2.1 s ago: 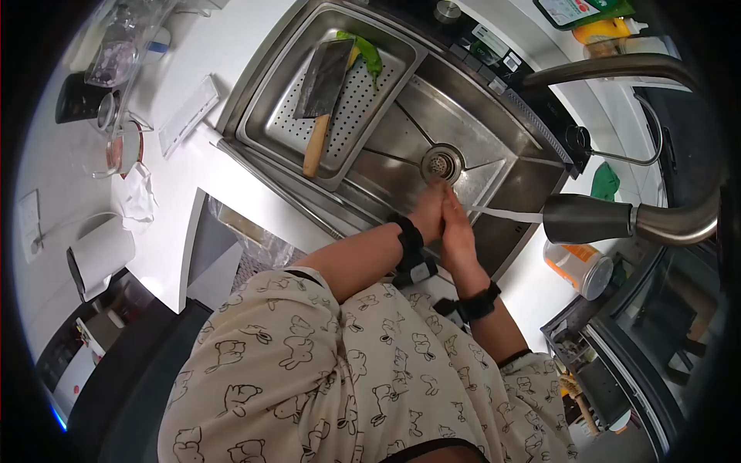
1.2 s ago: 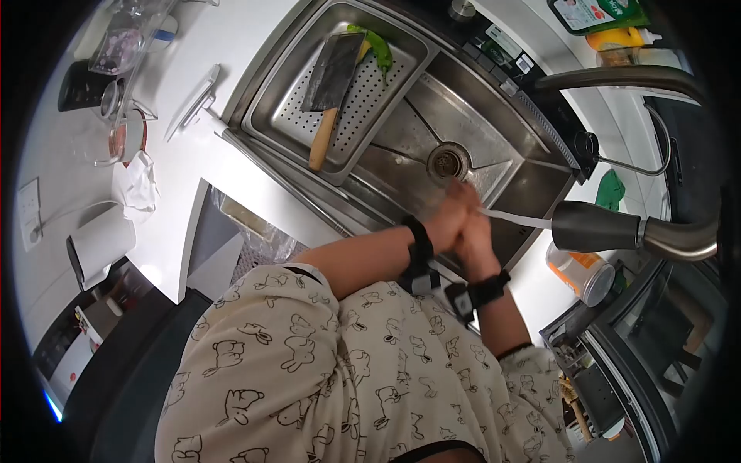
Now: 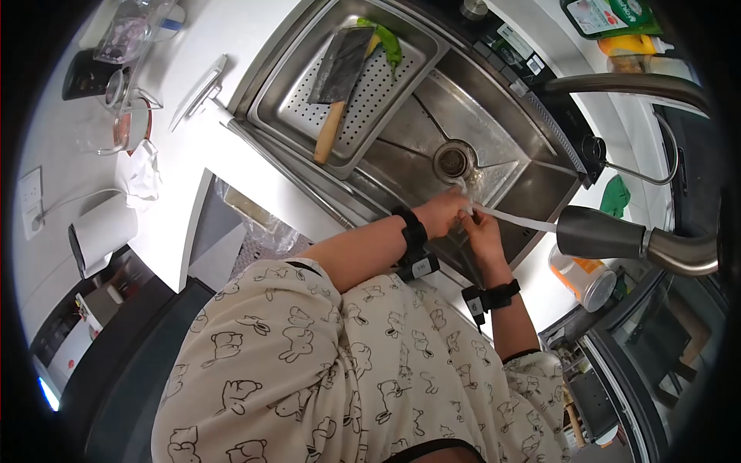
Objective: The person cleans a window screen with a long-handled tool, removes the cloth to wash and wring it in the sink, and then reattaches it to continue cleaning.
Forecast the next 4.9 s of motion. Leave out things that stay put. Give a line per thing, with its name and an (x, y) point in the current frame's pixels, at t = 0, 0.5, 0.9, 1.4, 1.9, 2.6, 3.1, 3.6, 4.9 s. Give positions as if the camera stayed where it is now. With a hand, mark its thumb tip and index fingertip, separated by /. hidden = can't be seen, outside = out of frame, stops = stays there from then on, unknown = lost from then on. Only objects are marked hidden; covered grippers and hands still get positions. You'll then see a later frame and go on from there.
white cleaning cloth: (465, 200) (450, 197) (441, 196) (455, 197) (469, 207) (460, 203) (454, 200) (464, 196) (466, 206)
left hand: (465, 196)/(470, 198) (440, 183)/(444, 178) (430, 166)/(429, 172) (455, 218)/(456, 214) (436, 172)/(442, 177) (458, 182)/(466, 193) (470, 195)/(477, 204) (465, 192)/(473, 203) (471, 205)/(476, 206)
right hand: (460, 214)/(460, 205) (463, 208)/(464, 205) (499, 193)/(493, 192) (470, 197)/(464, 189) (497, 214)/(492, 207) (461, 200)/(452, 193) (465, 199)/(456, 187) (473, 200)/(466, 186) (466, 209)/(468, 198)

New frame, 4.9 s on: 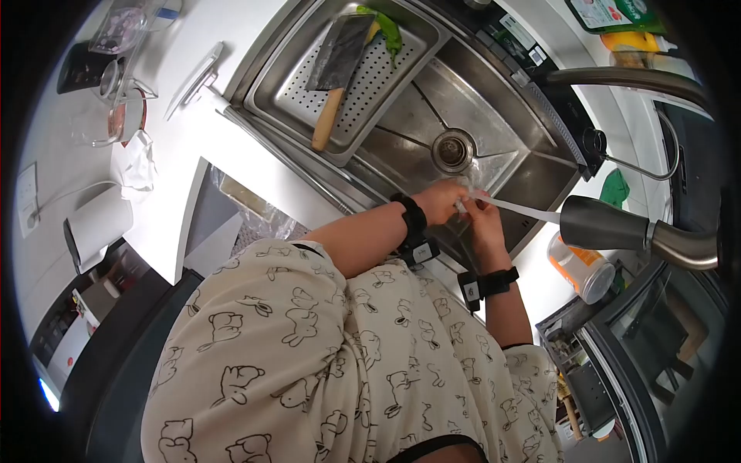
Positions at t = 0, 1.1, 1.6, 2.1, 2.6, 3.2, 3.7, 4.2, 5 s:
white cleaning cloth: (465, 194) (467, 179) (470, 201) hidden hidden hidden hidden (471, 202) (480, 220)
left hand: (470, 194)/(476, 195) (464, 184)/(474, 195) (468, 178)/(473, 187) (469, 170)/(476, 190) (465, 170)/(473, 179) (468, 167)/(474, 176) (466, 159)/(470, 183) (470, 177)/(479, 179) (476, 204)/(481, 202)
right hand: (466, 198)/(468, 187) (459, 191)/(463, 175) (498, 182)/(488, 174) (545, 141)/(527, 134) (541, 86)/(521, 88) (544, 88)/(521, 85) (477, 183)/(468, 180) (494, 201)/(491, 198) (516, 212)/(508, 210)

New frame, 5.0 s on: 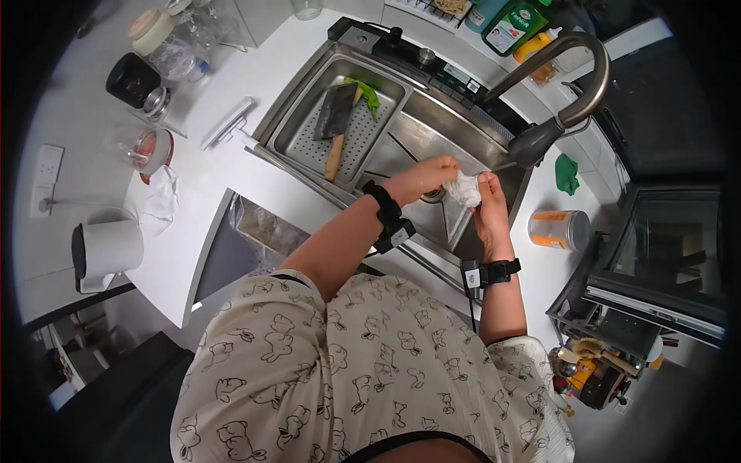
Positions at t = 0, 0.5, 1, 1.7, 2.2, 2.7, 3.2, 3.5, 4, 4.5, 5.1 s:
white cleaning cloth: (463, 190) (484, 188) (489, 184) (433, 156) (258, 224) (179, 179) (208, 173) (204, 187) (204, 186) (186, 210) (186, 210)
long-handled screen cleaner with flat white head: (233, 125) (233, 125) (233, 125) (233, 125) (233, 125) (233, 125) (260, 110) (257, 93) (212, 119) (188, 183) (184, 186)
left hand: (456, 177)/(460, 177) (489, 175)/(486, 178) (497, 187)/(499, 185) (405, 120)/(400, 120) (217, 235)/(214, 218) (153, 224)/(152, 207) (199, 201)/(189, 184) (201, 217)/(178, 196) (203, 188)/(189, 168) (158, 221)/(150, 208) (197, 225)/(194, 215)
right hand: (485, 174)/(480, 177) (504, 198)/(505, 189) (517, 196)/(506, 190) (480, 177)/(470, 169) (215, 226)/(220, 228) (189, 164)/(185, 162) (341, 202)/(346, 191) (344, 182)/(349, 167) (278, 189)/(272, 162) (197, 208)/(188, 187) (208, 212)/(199, 188)

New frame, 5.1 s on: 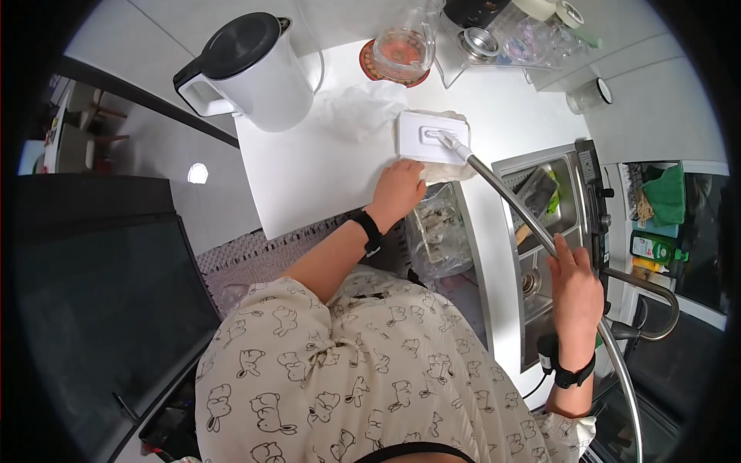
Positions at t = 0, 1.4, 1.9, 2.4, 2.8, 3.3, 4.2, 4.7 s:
white cleaning cloth: (440, 170) (440, 170) (407, 103) (422, 108) (415, 111) (416, 100) (420, 98) (420, 108)
left hand: (417, 182)/(419, 170) (532, 171)/(531, 155) (537, 133)/(529, 128) (519, 107)/(512, 106) (518, 127)/(504, 123) (560, 132)/(540, 117) (558, 117)/(534, 116) (550, 150)/(528, 147)
right hand: (556, 263)/(562, 238) (587, 184)/(590, 174) unknown

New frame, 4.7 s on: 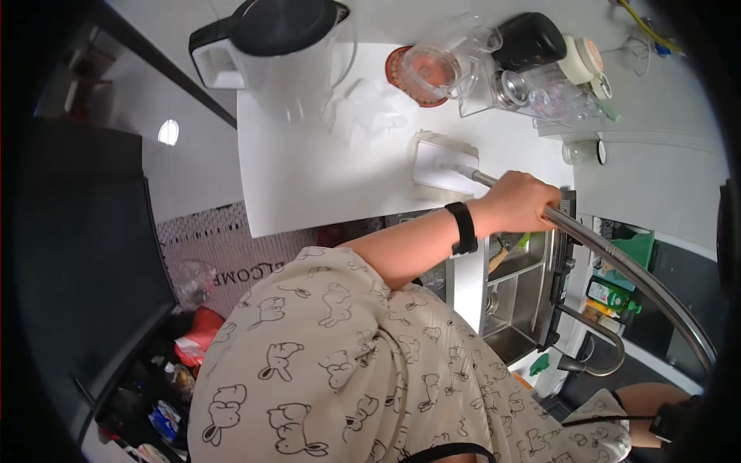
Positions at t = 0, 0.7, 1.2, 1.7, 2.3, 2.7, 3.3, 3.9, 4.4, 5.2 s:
white cleaning cloth: (446, 141) (430, 133) (423, 105) (421, 131) (436, 117) (449, 140) (441, 139) (443, 121) (446, 120) (551, 269)
long-handled screen cleaner with flat white head: (447, 168) (427, 163) (425, 145) (423, 159) (434, 145) (445, 158) (441, 161) (443, 136) (440, 131) (514, 201)
left hand: (559, 224)/(541, 216) (538, 218)/(516, 218) (533, 197)/(517, 200) (516, 215)/(506, 216) (531, 188)/(516, 190) (444, 187)/(447, 157) (429, 181)/(433, 165) (431, 180)/(432, 164) (426, 185)/(434, 141) (512, 280)/(512, 281)

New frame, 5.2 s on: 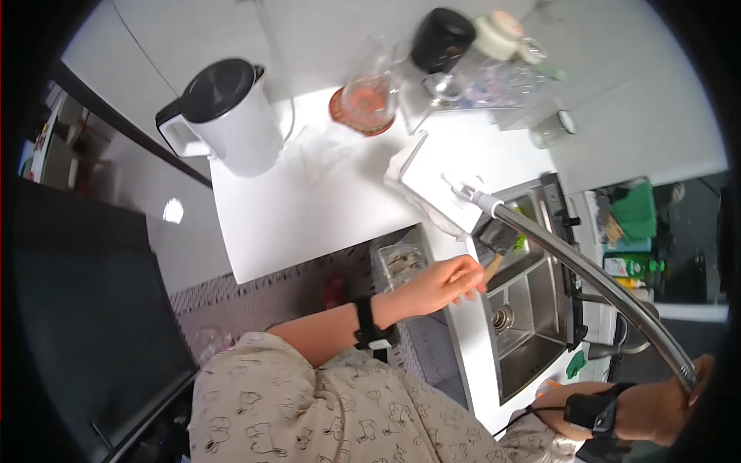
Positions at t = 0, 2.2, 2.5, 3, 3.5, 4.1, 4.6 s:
white cleaning cloth: (424, 206) hidden (562, 383) (518, 358) (548, 348) (553, 331) (542, 337)
long-handled screen cleaner with flat white head: (449, 185) hidden (549, 397) (531, 345) (556, 332) (547, 350) (534, 358)

